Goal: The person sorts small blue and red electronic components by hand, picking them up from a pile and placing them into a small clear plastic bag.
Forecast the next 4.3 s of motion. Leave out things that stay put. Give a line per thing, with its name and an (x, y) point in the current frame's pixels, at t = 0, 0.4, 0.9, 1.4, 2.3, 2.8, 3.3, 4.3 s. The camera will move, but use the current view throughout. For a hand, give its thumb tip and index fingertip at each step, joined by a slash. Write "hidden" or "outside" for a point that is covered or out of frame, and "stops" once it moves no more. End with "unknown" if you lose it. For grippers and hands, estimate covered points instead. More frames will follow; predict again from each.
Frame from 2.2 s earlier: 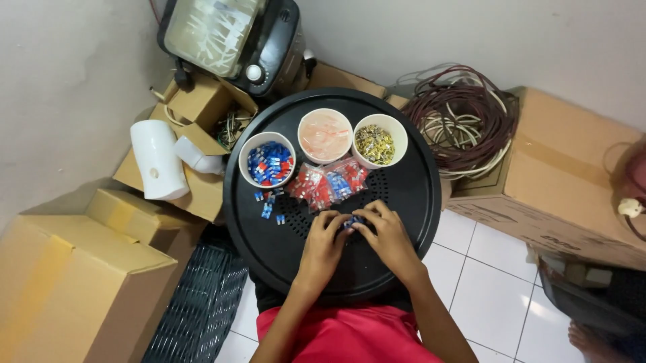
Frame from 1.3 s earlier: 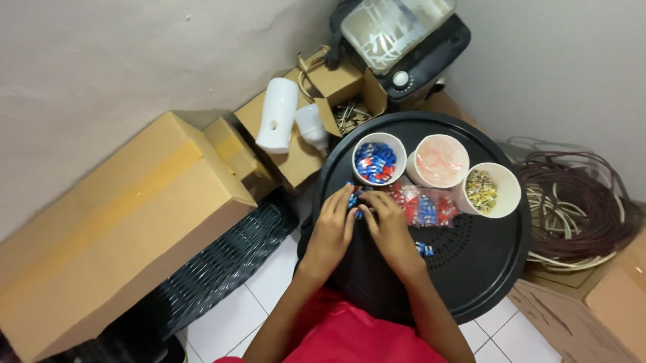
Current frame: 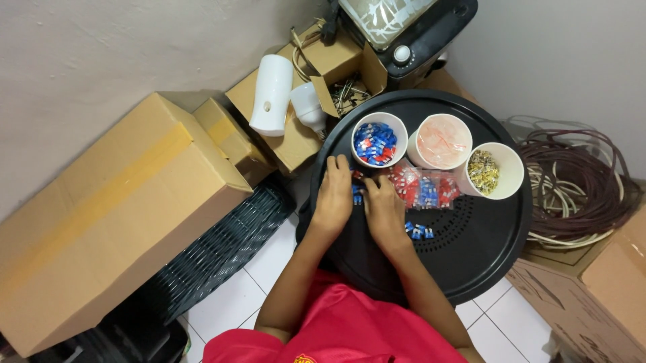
bunch of blue blade fuses: (357, 194) (359, 180) (360, 186) (355, 187) (424, 204) (422, 215) (418, 223) (418, 223)
left hand: (348, 174)/(345, 169) (356, 178)/(348, 176) (351, 185)/(348, 182) (351, 185)/(349, 179) (416, 206)/(423, 192) (413, 219)/(419, 206) (414, 210)/(421, 197) (354, 204)/(351, 183)
right hand: (363, 194)/(364, 182) (363, 183)/(365, 170) (367, 187)/(366, 175) (362, 189)/(363, 180) (426, 208)/(425, 198) (427, 217)/(425, 211) (427, 206)/(430, 200) (358, 201)/(357, 186)

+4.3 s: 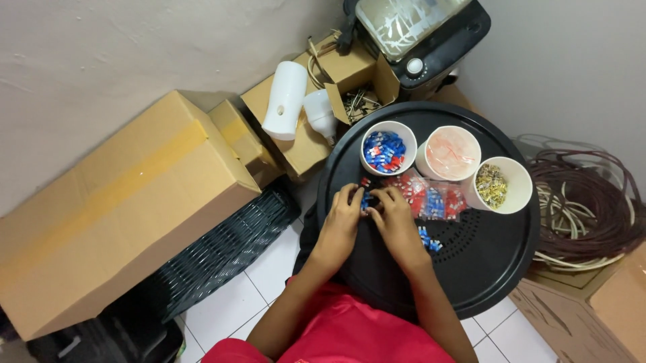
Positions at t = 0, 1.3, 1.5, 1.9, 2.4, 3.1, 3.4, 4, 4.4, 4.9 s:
bunch of blue blade fuses: (365, 201) (369, 199) (369, 198) (371, 195) (371, 198) (396, 203) (415, 212) (414, 228) (417, 226) (423, 230)
left hand: (365, 212)/(363, 191) (358, 195)/(361, 187) (359, 195)/(364, 188) (362, 191)/(364, 182) (366, 195)/(366, 193) (393, 207)/(397, 193) (411, 217)/(419, 204) (417, 234)/(425, 222) (412, 229)/(418, 217) (386, 196)/(386, 177)
right hand: (369, 209)/(369, 194) (376, 199)/(372, 187) (377, 199)/(377, 191) (379, 196)/(380, 183) (376, 199)/(375, 187) (400, 205)/(402, 188) (417, 215)/(424, 201) (423, 230)/(426, 220) (422, 228)/(428, 221) (413, 192)/(410, 184)

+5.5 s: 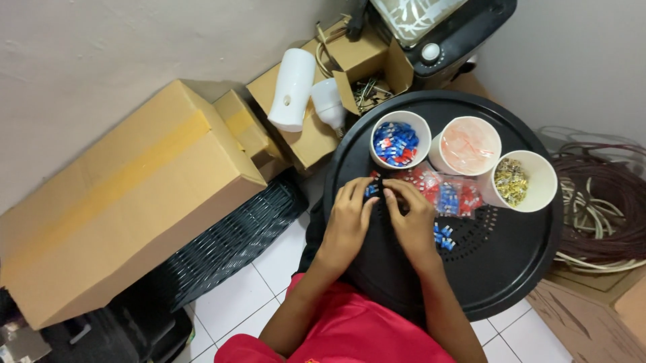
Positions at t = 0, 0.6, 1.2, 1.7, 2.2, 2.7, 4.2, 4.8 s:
bunch of blue blade fuses: (371, 190) (375, 199) (376, 198) (388, 195) (424, 215) (435, 233) hidden hidden
left hand: (377, 198)/(373, 177) (371, 202)/(375, 189) (364, 202)/(374, 186) (374, 195)/(381, 183) (411, 217)/(419, 204) (425, 237)/(437, 223) (455, 162)/(458, 144) (479, 173)/(484, 162)
right hand: (385, 189)/(382, 183) (381, 202)/(374, 192) (387, 202)/(378, 186) (399, 198)/(397, 189) (432, 219)/(433, 207) (437, 235)/(440, 223) (474, 171)/(474, 163) (472, 176)/(470, 168)

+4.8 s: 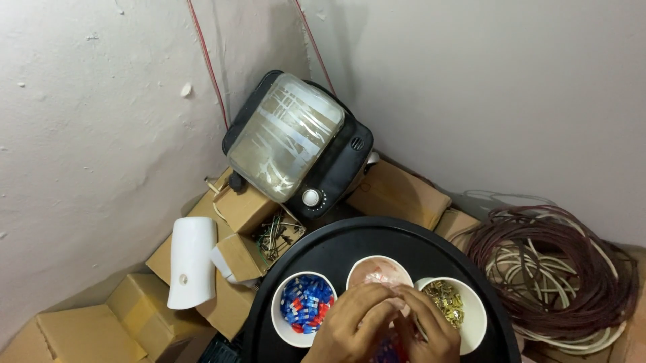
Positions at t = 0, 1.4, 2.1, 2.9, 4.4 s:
small clear plastic zip bag: (389, 299) (386, 344) (384, 322) (380, 331) (375, 339)
left hand: (395, 315)/(395, 300) (378, 316)/(389, 319) (397, 348)/(390, 302) (397, 345)/(387, 312) (394, 350)/(386, 316)
right hand: (397, 302)/(393, 292) (389, 316)/(394, 320) (392, 304)/(394, 296) (441, 346)/(396, 314) (366, 347)/(360, 316)

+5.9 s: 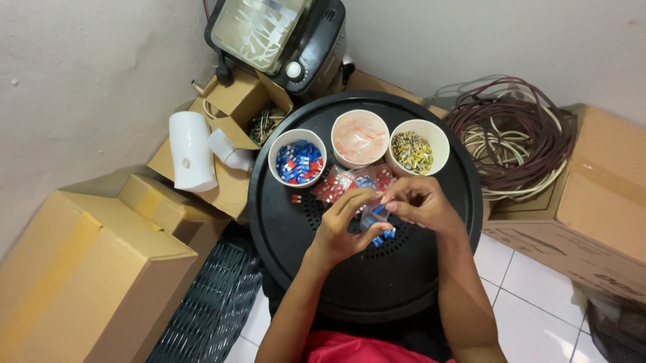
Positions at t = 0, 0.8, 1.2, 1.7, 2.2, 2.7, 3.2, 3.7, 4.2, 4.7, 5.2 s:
blue blade fuse: hidden hidden hidden hidden (393, 174) (390, 193) (380, 203) hidden hidden hidden hidden
left hand: (391, 223)/(381, 194) (392, 228)/(383, 200) (392, 230)/(386, 203) (395, 234)/(387, 206) (403, 230)/(389, 200) (393, 220)/(373, 186) (391, 218)/(367, 183) (391, 223)/(372, 194) stops
right hand: (387, 206)/(383, 201) (359, 230)/(348, 218) (360, 237)/(354, 224) (362, 236)/(365, 222) (390, 177)/(393, 168) (394, 193)/(388, 183) (388, 198)/(379, 190) (404, 179)/(384, 179) (392, 239)/(397, 230) (383, 236)/(387, 232) (399, 185)/(402, 170)

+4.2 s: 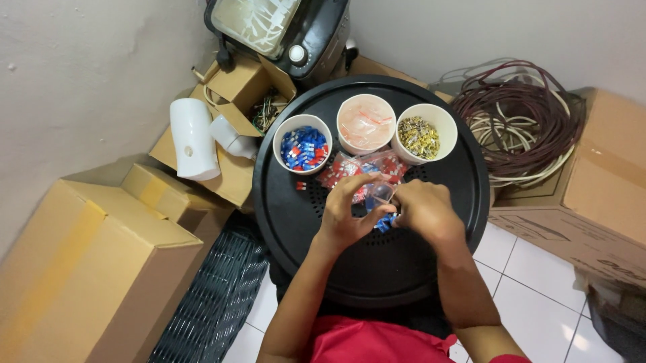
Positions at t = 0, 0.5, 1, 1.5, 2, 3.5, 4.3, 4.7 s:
small clear plastic zip bag: (378, 195) (375, 195) (376, 188) (381, 193) (380, 199) (378, 208) (381, 202) (385, 202)
blue blade fuse: hidden hidden (405, 158) (396, 181) hidden hidden hidden hidden
left hand: (394, 204)/(375, 173) (390, 201)/(377, 172) (393, 200)/(376, 169) (393, 202)/(379, 173) (394, 205)/(381, 178) (392, 212)/(386, 186) stops
right hand: (395, 221)/(399, 212) (386, 217)/(389, 214) (402, 164)/(404, 149) (397, 180)/(402, 173) (387, 195)/(386, 190) (363, 229)/(364, 202) (370, 223)/(363, 200) (387, 166)/(384, 162)

